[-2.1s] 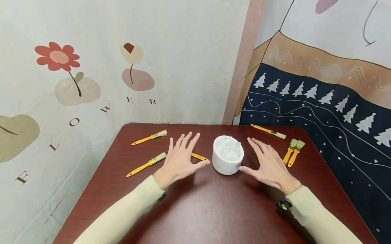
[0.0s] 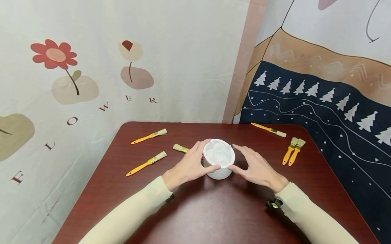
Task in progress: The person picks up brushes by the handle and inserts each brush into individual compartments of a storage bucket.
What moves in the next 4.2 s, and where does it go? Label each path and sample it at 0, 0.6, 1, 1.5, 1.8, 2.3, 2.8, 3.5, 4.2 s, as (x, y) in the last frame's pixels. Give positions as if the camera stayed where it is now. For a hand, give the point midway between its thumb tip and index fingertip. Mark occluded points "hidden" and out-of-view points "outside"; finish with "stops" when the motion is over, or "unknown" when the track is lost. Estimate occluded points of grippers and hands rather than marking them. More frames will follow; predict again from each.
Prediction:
right hand: (225, 156) (251, 145) (265, 142) (279, 142) (287, 143) (295, 147) (295, 149) (297, 150) (297, 146)

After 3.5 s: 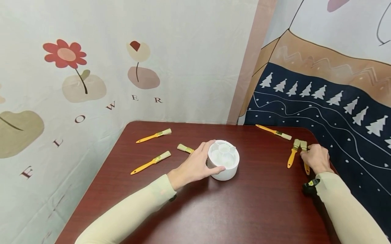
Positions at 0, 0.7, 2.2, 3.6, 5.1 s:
yellow-handled paintbrush: (305, 157) (305, 155) (281, 146) (252, 147) (230, 160)
right hand: (303, 153) (303, 149) (275, 139) (246, 142) (224, 163)

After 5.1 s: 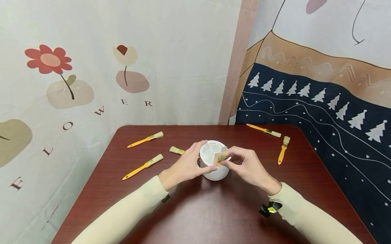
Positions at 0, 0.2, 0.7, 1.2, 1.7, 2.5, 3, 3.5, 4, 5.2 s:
yellow-handled paintbrush: (221, 159) (221, 161) (217, 162) (216, 162) (215, 162) (208, 162) stops
right hand: (215, 163) (215, 166) (214, 167) (213, 167) (212, 166) (222, 158) (235, 147) (250, 141) (262, 139) (275, 144)

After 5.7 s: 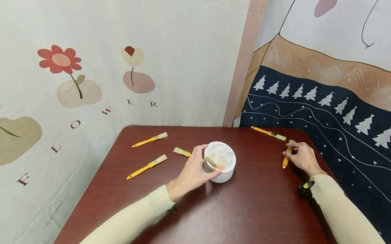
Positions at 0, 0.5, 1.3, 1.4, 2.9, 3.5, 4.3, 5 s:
yellow-handled paintbrush: (288, 154) (290, 154) (289, 158) (288, 158) (277, 153) (274, 150) (274, 149) (266, 150)
right hand: (281, 150) (282, 152) (278, 156) (277, 156) (272, 155) (271, 155) (271, 155) (261, 154)

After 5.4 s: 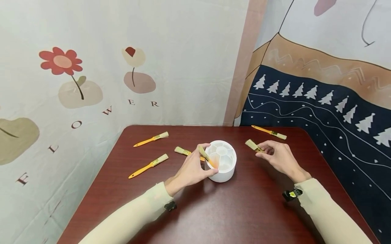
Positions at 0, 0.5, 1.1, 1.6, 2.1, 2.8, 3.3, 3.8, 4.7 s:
yellow-handled paintbrush: (259, 150) (254, 152) (248, 153) (242, 155) (235, 153) (226, 153) (223, 158) (223, 162) (219, 167)
right hand: (253, 153) (246, 153) (240, 154) (233, 155) (227, 153) (220, 155) (219, 161) (220, 166) (217, 171)

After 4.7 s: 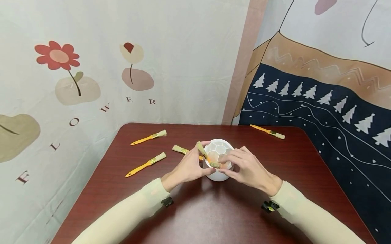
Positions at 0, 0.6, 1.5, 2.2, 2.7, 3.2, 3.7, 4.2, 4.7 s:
yellow-handled paintbrush: (218, 165) (209, 163) stops
yellow-handled paintbrush: (268, 131) (268, 131) (268, 131) (268, 131) (268, 131) (268, 131) (267, 133) (266, 136) (265, 141)
right hand: (215, 170) (225, 157) (247, 140) (259, 137) (262, 136) (264, 136) (264, 138) (264, 141) (265, 143)

